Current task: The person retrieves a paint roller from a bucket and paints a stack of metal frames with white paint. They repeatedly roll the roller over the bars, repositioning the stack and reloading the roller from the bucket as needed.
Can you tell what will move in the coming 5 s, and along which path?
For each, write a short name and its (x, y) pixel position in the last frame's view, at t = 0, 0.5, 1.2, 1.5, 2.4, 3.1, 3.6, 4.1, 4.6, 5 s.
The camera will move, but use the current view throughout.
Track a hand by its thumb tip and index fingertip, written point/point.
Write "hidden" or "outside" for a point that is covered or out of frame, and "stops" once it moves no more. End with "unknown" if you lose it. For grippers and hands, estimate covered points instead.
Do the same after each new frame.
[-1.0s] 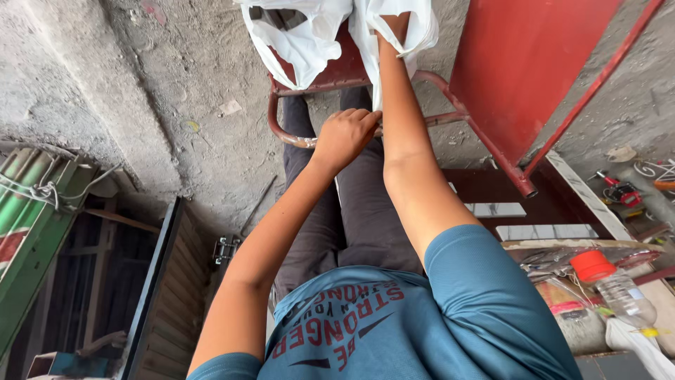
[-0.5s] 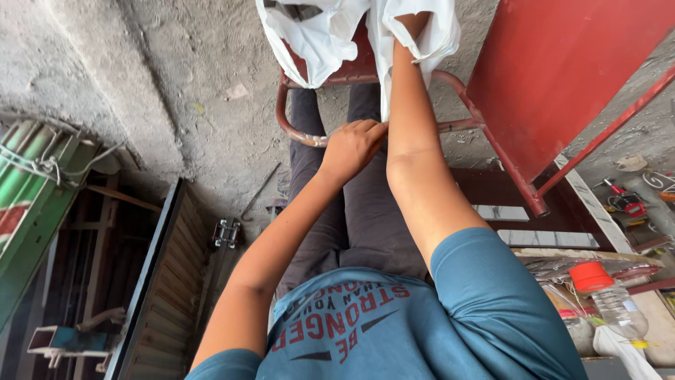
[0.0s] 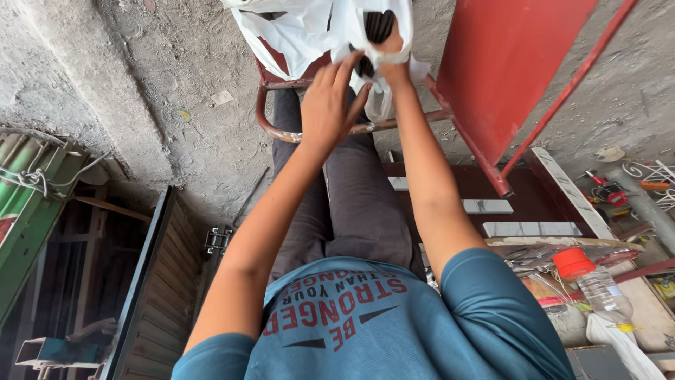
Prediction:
stack of black metal plates: (376, 34) (411, 107) (368, 180) (355, 188) (304, 180) (314, 154) (365, 238) (473, 266) (585, 265) outside
crumpled white plastic bag: (374, 51) (430, 51) (420, 59) (420, 59) (392, 9) (385, 79) stops
left hand: (369, 88)/(361, 53) (416, 74)/(399, 29) (389, 181)/(383, 156) (361, 182)/(371, 164) (309, 178)/(317, 158) (325, 158)/(334, 107) (395, 239)/(396, 226) (511, 273)/(493, 259) (622, 271)/(596, 244) outside
right hand: (359, 43)/(383, 14) (405, 113)/(416, 88) (366, 188)/(367, 152) (348, 205)/(364, 173) (394, 7)/outside (395, 140)/(411, 140) (429, 234)/(418, 193) (470, 290)/(490, 256) (557, 292)/(565, 275) outside

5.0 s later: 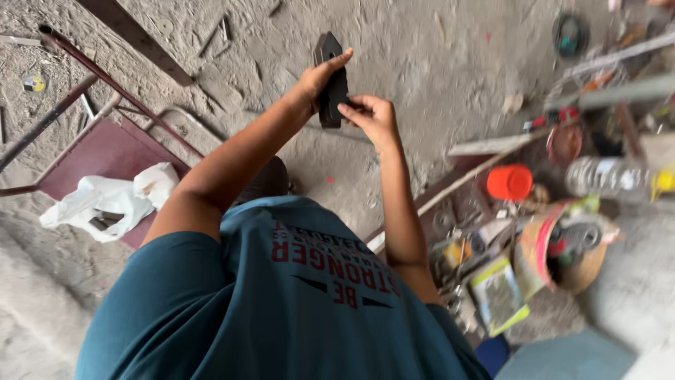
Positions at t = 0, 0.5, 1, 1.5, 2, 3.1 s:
stack of black metal plates: (330, 80) outside outside outside outside outside
left hand: (346, 52)/(342, 72) outside outside outside outside outside
right hand: (343, 106)/(346, 100) outside outside outside outside outside

